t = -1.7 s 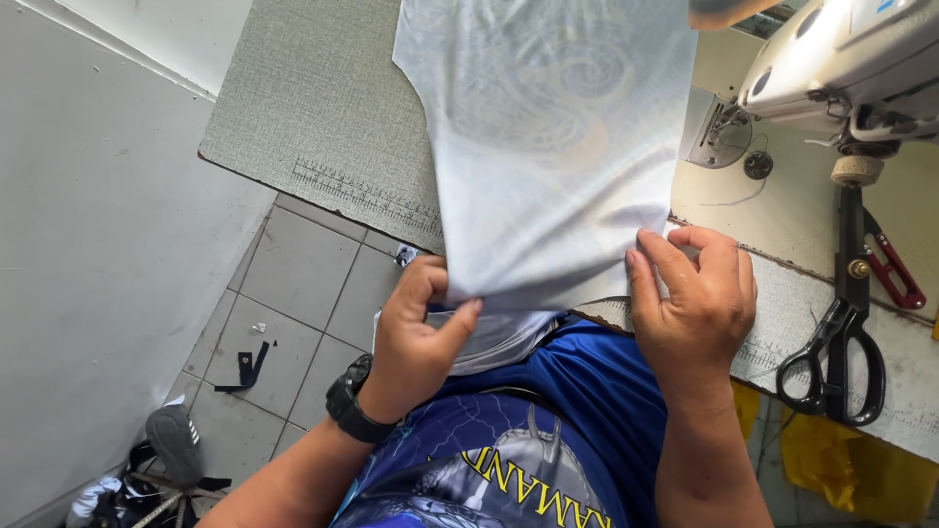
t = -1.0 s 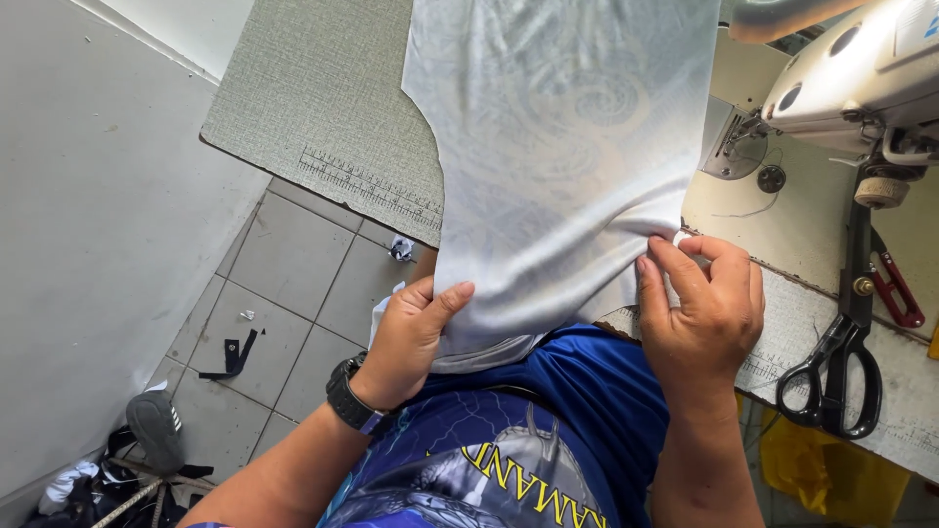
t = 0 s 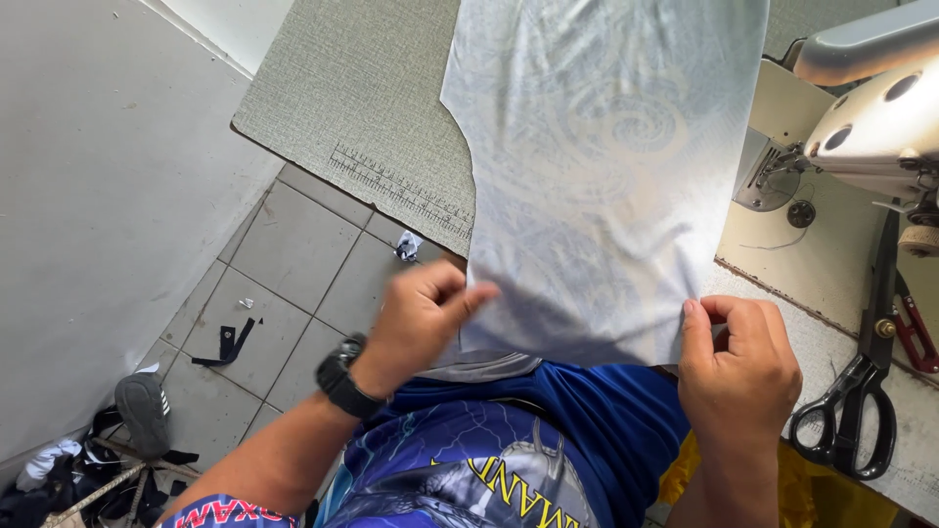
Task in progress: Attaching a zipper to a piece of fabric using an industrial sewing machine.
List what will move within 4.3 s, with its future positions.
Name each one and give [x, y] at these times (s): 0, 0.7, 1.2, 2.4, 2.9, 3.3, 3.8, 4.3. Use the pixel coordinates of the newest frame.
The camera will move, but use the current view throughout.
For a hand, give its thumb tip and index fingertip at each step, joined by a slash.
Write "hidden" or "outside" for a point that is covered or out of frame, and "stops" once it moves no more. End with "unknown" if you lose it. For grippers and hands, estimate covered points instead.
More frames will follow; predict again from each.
patterned jersey fabric panel: [602, 161] [611, 150] [615, 145] [613, 122] [564, 84] [550, 97] [561, 53] [525, 86]
left hand: [490, 289]/[457, 311] [488, 44]/[476, 18] [493, 41]/[476, 12] [507, 46]/outside [595, 75]/outside [702, 80]/outside [655, 184]/[667, 139] [645, 245]/[654, 185]
right hand: [695, 307]/[698, 318] [697, 305]/[702, 318] [699, 313]/[710, 302] [690, 319]/[705, 303] [565, 333]/[636, 260] [610, 379]/[660, 323] outside [904, 443]/[891, 440]

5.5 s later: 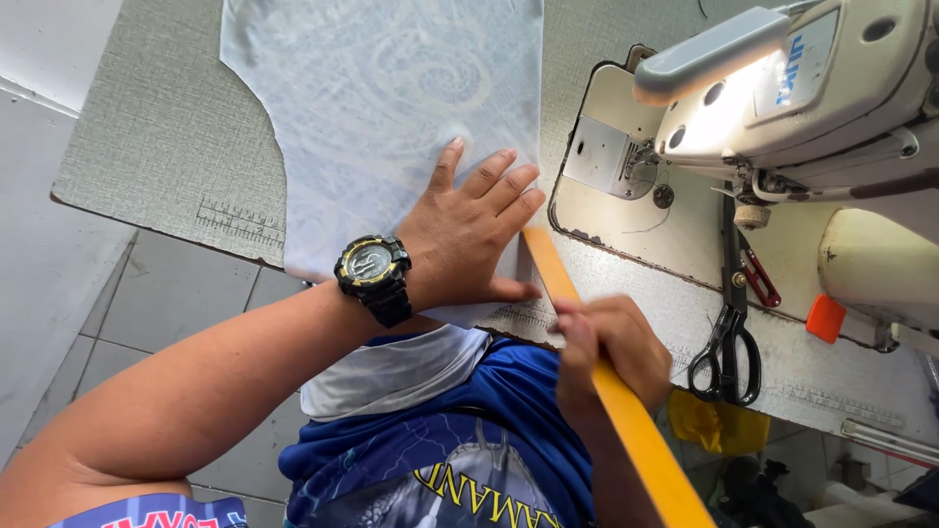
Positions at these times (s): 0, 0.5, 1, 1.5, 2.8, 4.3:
yellow wooden ruler: [619, 389] [686, 417] [630, 376] [610, 410] [674, 370] [644, 414]
left hand: [534, 298]/[536, 192] [540, 311]/[542, 211] [538, 292]/[543, 174] [527, 291]/[540, 174] [534, 278]/[538, 156] [537, 291]/[541, 182]
right hand: [574, 322]/[556, 341] [660, 360]/[631, 369] [583, 285]/[564, 318] [583, 318]/[554, 351] [594, 248]/[573, 290] [595, 305]/[581, 352]

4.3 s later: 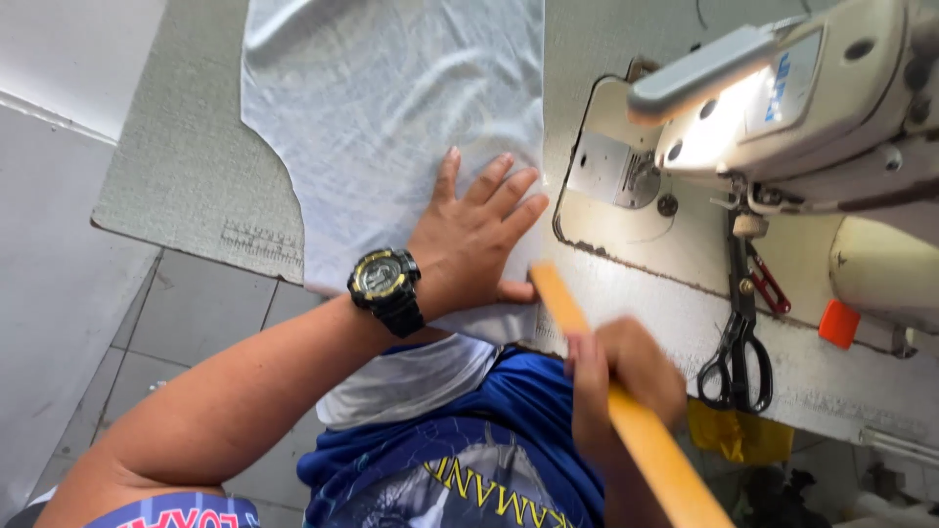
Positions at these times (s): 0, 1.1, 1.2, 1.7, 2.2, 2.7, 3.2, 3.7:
patterned jersey fabric panel: [403, 125] [402, 127] [401, 124] [407, 97] [415, 96] [502, 163] [410, 141] [413, 151]
yellow wooden ruler: [638, 425] [745, 453] [843, 492] [812, 315] stops
left hand: [540, 303]/[542, 197] [535, 307]/[532, 227] [502, 291]/[488, 234] [360, 318]/[366, 307] [387, 307]/[384, 331] [417, 196]/[413, 165] [321, 127]/[265, 52] [329, 56]/[328, 32]
right hand: [590, 319]/[578, 364] [738, 422]/[702, 403] [782, 421]/[769, 416] [762, 301]/[805, 278] [414, 334]/[426, 344] [636, 288]/[629, 280] [493, 95]/[518, 45] [497, 58]/[502, 5]

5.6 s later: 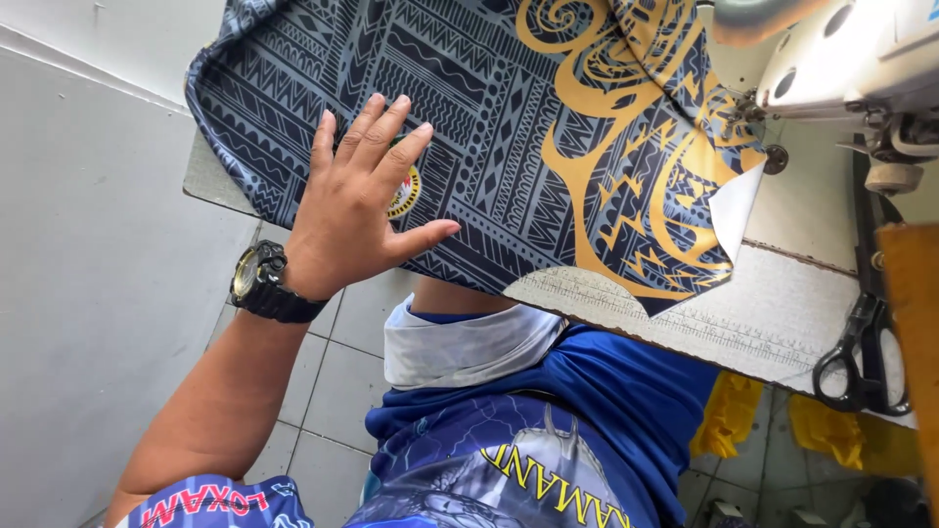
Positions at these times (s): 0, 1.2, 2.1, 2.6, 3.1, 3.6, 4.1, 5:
patterned jersey fabric panel: [484, 125] [498, 130] [498, 136] [497, 134] [516, 120] [530, 96] [481, 84] [430, 86]
yellow wooden ruler: [917, 337] [509, 240] [509, 240] [510, 239] [511, 240] [510, 238] [516, 253] [503, 250]
orange tailor's chalk: outside outside outside outside outside outside [824, 321] [490, 93]
left hand: [457, 226]/[429, 130] [496, 200]/[472, 120] [499, 202]/[474, 123] [499, 203]/[474, 123] [504, 206]/[483, 122] [498, 206]/[480, 122] [500, 205]/[478, 121] [498, 203]/[471, 120]
right hand: [852, 492]/[851, 491] [545, 388]/[548, 382] [552, 393]/[546, 381] [552, 393]/[546, 381] [809, 371]/[802, 370] outside [803, 322]/[851, 315] [499, 109]/[495, 66]

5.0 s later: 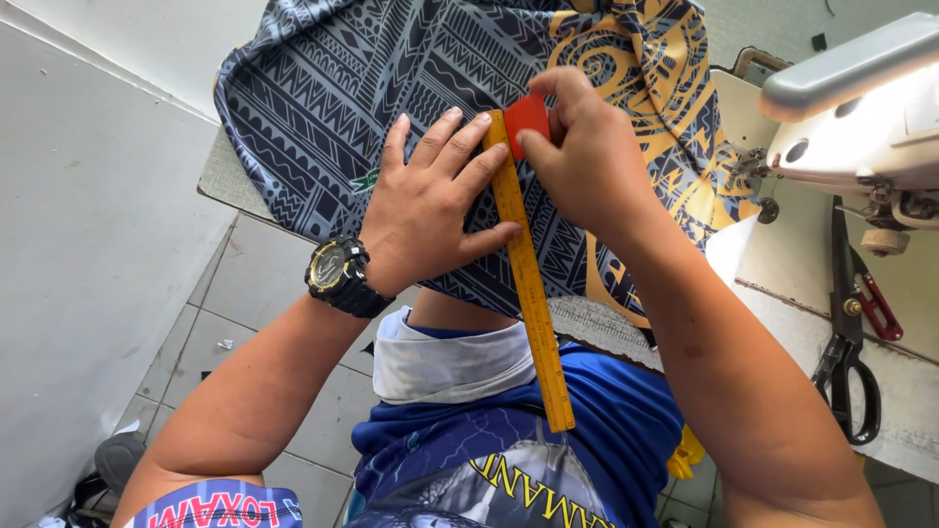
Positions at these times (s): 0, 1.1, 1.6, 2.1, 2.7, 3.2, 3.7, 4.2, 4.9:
patterned jersey fabric panel: [469, 110] [518, 117] [416, 85] [481, 120] [503, 225] [640, 279] [645, 282] [666, 259] [656, 249]
yellow wooden ruler: [528, 271] [903, 404] outside stops
orange tailor's chalk: [527, 123] outside outside stops
left hand: [522, 225]/[503, 145] [533, 120]/[542, 22] [388, 67]/[293, 15] [575, 204]/[565, 130] [651, 259]/[626, 197] [659, 290]/[642, 204] [694, 128]/[708, 75] [668, 214]/[678, 146] [607, 264]/[612, 192]
right hand: [532, 138]/[532, 98] outside/[889, 527] outside [675, 464]/[644, 408] [717, 453]/[683, 427] [737, 341]/[790, 290] [719, 324]/[795, 264] [765, 272]/[828, 199] [647, 400]/[653, 384]

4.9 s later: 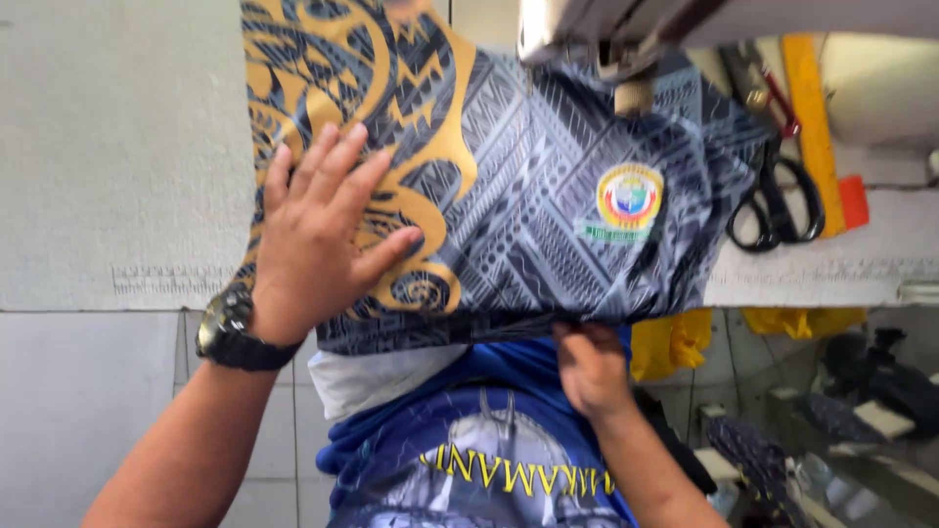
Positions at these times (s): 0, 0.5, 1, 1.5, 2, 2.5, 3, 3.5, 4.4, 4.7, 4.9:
patterned jersey fabric panel: [491, 191] [496, 203] [491, 213] [488, 215] [496, 210] [491, 209] [496, 208] [493, 208] [492, 231] stops
black zipper strip: hidden hidden hidden hidden hidden hidden hidden hidden outside outside [639, 385]
left hand: [418, 234]/[388, 159] [423, 221]/[398, 157] [460, 211]/[449, 159] [512, 73]/[526, 48] [470, 131]/[461, 96] [482, 57]/outside [470, 138]/[463, 75] [456, 244]/[459, 186] [363, 379]/[387, 319] [497, 412]/[511, 380] [569, 480]/[579, 372]
right hand: [563, 337]/[563, 319] [717, 306]/[719, 293] [563, 189]/[616, 85] [562, 202]/[615, 89] [602, 154]/[632, 82] [589, 150]/[627, 62] [592, 161]/[636, 113] [715, 247]/[738, 212] outside outside [658, 415]/[660, 394]

